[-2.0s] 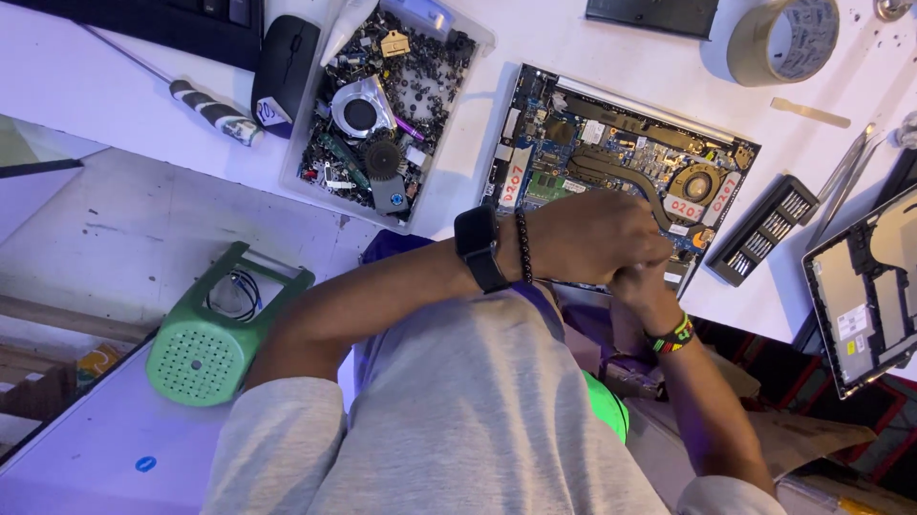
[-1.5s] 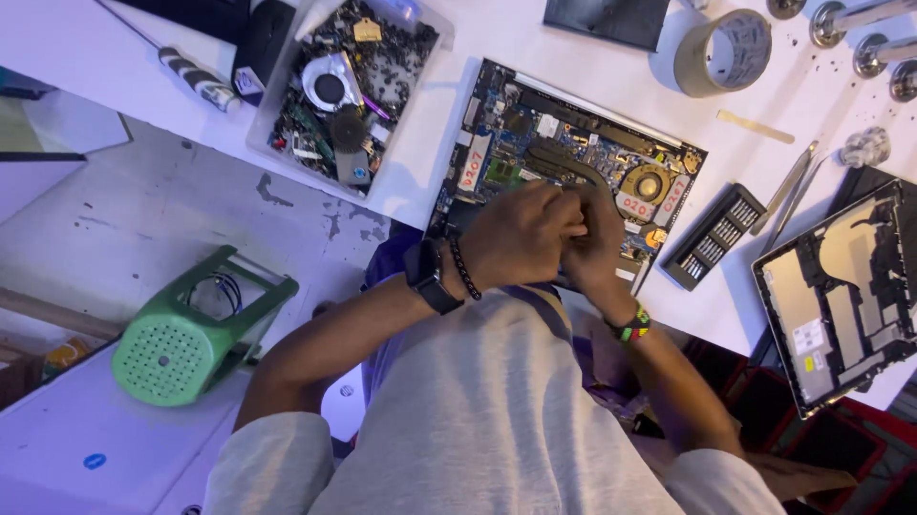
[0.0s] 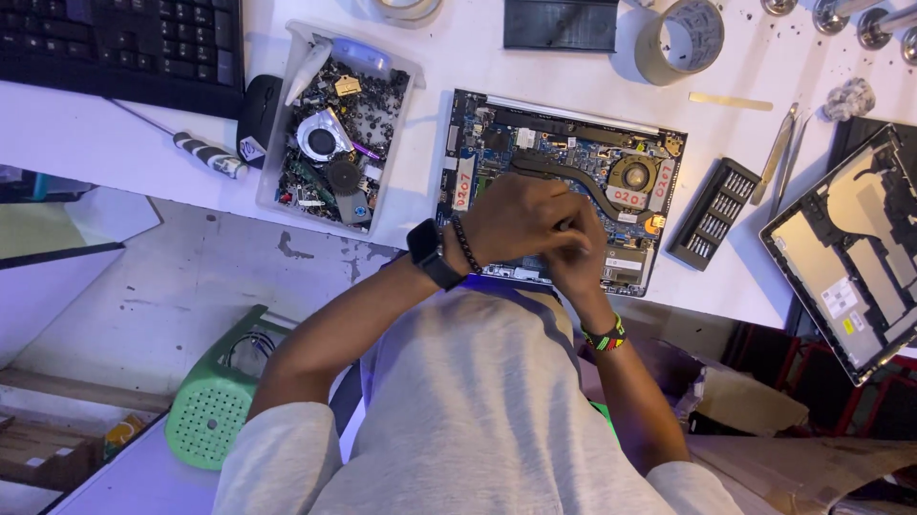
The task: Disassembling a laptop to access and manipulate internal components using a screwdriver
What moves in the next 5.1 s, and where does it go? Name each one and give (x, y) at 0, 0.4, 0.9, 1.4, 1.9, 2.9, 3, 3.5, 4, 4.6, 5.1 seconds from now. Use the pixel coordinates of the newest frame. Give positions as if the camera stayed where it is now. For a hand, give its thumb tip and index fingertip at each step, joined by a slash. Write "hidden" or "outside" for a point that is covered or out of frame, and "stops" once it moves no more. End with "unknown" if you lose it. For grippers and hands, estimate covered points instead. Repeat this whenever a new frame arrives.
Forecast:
black precision screwdriver: (565, 225) (567, 230) (568, 232) (605, 209) (611, 209) (617, 213) (617, 213) (621, 218) (620, 210) (625, 218) (619, 219)
left hand: (588, 241)/(581, 215) (575, 227)/(581, 220) (576, 224)/(577, 210) (529, 225)/(544, 211) (520, 225)/(525, 224) (553, 172)/(546, 166) (554, 113)/(555, 103) (544, 40)/(550, 37) (507, 110)/(512, 99) (551, 69)/(540, 68) (522, 57)/(516, 56)
right hand: (545, 237)/(553, 219) (543, 228)/(542, 237) (531, 233)/(545, 233) (577, 213)/(585, 205) (581, 213)/(589, 204) (590, 218)/(597, 208) (589, 219)/(597, 209) (594, 227)/(599, 217) stops

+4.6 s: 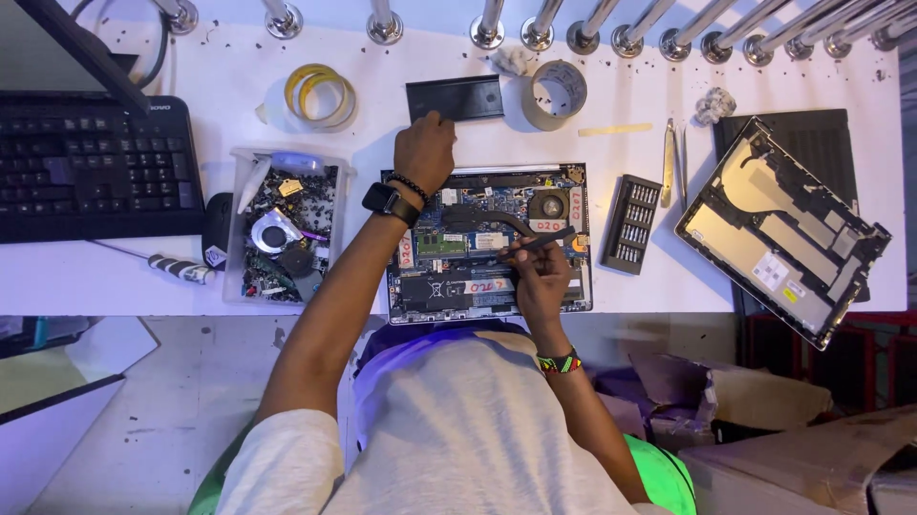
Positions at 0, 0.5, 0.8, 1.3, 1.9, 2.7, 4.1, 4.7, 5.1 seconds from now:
black precision screwdriver: (542, 240) (536, 242) (537, 238) (536, 236) (460, 254) (430, 273) (426, 268) (434, 260) (449, 243)
left hand: (451, 136)/(444, 137) (428, 132)/(424, 132) (433, 113)/(436, 105) (387, 211)/(400, 194) (414, 296)/(411, 282) (392, 274)/(401, 262) (435, 265)/(418, 264) (454, 270)/(429, 242) (439, 258)/(428, 242)
right hand: (517, 251)/(524, 239) (517, 251)/(523, 239) (517, 251)/(523, 238) (516, 250)/(523, 238) (439, 264)/(455, 249) (431, 274)/(423, 274) (424, 278)/(425, 260) stops

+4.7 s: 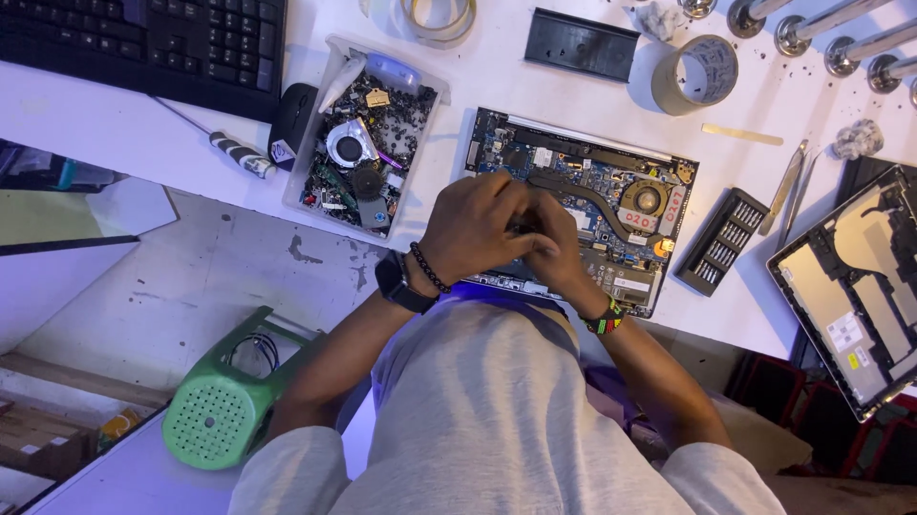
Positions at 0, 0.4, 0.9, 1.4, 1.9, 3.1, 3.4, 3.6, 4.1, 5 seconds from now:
black precision screwdriver: (521, 225) (542, 211) (569, 194) (615, 206) (668, 229) (634, 242) (497, 232) (482, 235) (468, 248) hidden
left hand: (547, 243)/(530, 205) (534, 226)/(527, 205) (492, 223)/(501, 208) (495, 237)/(491, 236) (507, 238)/(497, 228) (523, 166)/(519, 141) (455, 279)/(445, 261) (456, 274)/(444, 257) (451, 266)/(444, 250) (462, 263)/(489, 247)
right hand: (502, 239)/(506, 222) (500, 241)/(506, 219) (546, 205)/(549, 192) (593, 215)/(594, 204) (651, 236)/(652, 225) (604, 246)/(625, 235) (485, 248)/(499, 224) (467, 245)/(477, 226) (465, 254)/(468, 246) (476, 253)/(467, 259)

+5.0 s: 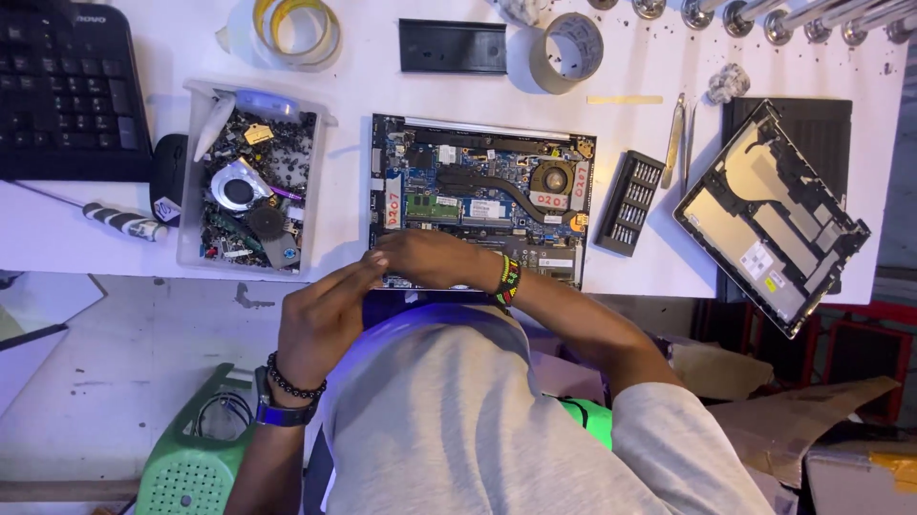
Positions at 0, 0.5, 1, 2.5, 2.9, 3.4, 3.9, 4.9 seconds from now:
black precision screwdriver: hidden hidden (364, 276) hidden (392, 218) (405, 226) (427, 223) (432, 216)
left hand: (369, 280)/(388, 259) (385, 252)/(368, 255) (394, 264)/(363, 272) (378, 250)/(369, 225) (359, 259)/(360, 247) (375, 270)/(374, 271) (379, 269)/(369, 263) (388, 242)/(375, 238)
right hand: (392, 265)/(384, 272) (380, 276)/(370, 260) (377, 272)/(374, 257) (380, 257)/(373, 235) (385, 238)/(385, 221) (397, 241)/(400, 222) (418, 236)/(422, 218) (423, 231)/(427, 215)

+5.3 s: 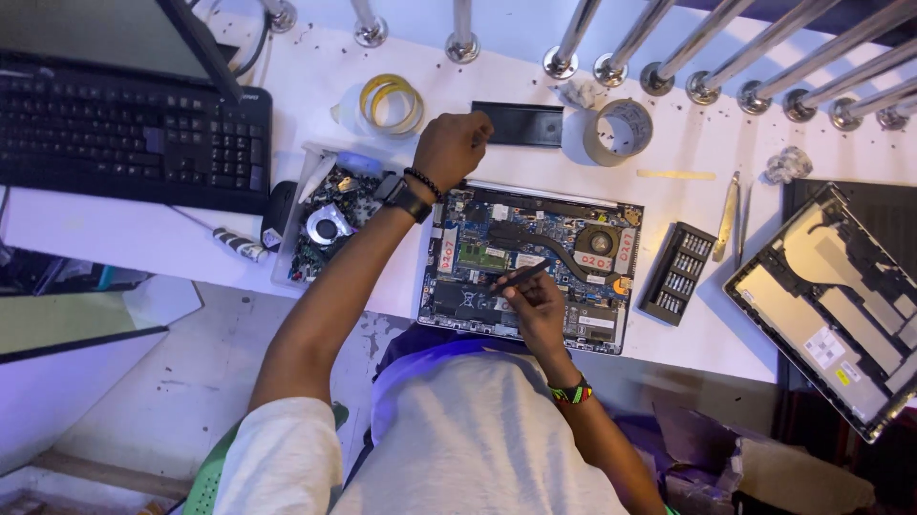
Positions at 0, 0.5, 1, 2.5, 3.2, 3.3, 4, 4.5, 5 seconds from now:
black precision screwdriver: (521, 276) (584, 288) (609, 314) (563, 400) (560, 395) (561, 398) (614, 377) (619, 373) (636, 311)
black laptop battery: (516, 310) (516, 310) (518, 309) (506, 384) (485, 373) (486, 377) (500, 378) (508, 371) (524, 314)
left hand: (480, 141)/(485, 133) (475, 155)/(479, 136) (464, 315)/(467, 282) (431, 345)/(448, 345) (432, 358)/(448, 333) (436, 365)/(453, 337) (434, 364)/(445, 345) (444, 356)/(444, 344) (445, 293)/(443, 271)
right hand: (502, 289)/(511, 274) (572, 301)/(575, 289) (596, 306)/(595, 292) (555, 383)/(552, 364) (536, 382)/(540, 375) (539, 383)/(542, 377) (560, 389)/(567, 375) (564, 368)/(570, 361) (610, 319)/(615, 318)

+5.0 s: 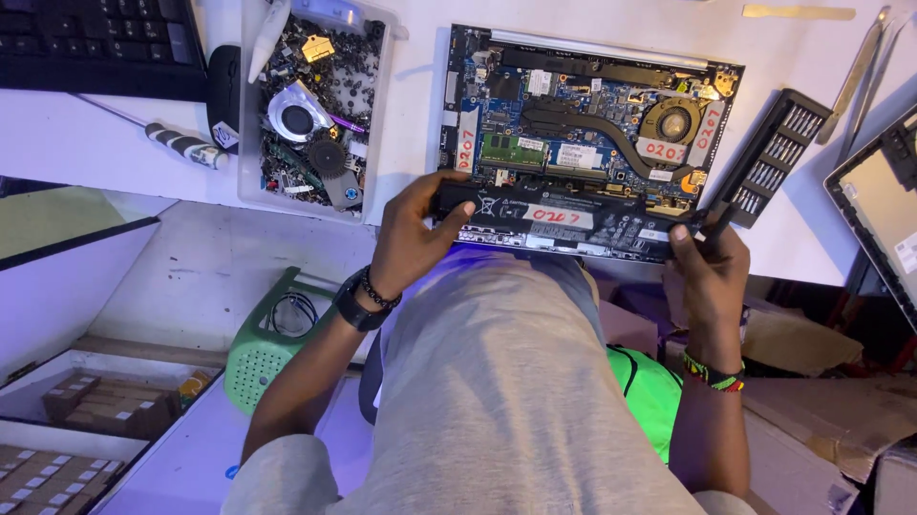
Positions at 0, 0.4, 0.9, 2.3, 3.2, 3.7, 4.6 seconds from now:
black precision screwdriver: (714, 219) (715, 221) (701, 219) (714, 219) (709, 214) (685, 218) (692, 228)
left hand: (470, 209)/(465, 178) (474, 202)/(464, 170) (475, 214)/(463, 181) (462, 231)/(474, 174) (465, 233)/(475, 181) stops
right hand: (676, 228)/(682, 226) (662, 219)/(683, 216) (661, 228)/(680, 231) (676, 225)/(689, 226) (668, 225)/(686, 236) (661, 225)/(687, 202) (666, 240)/(696, 213)

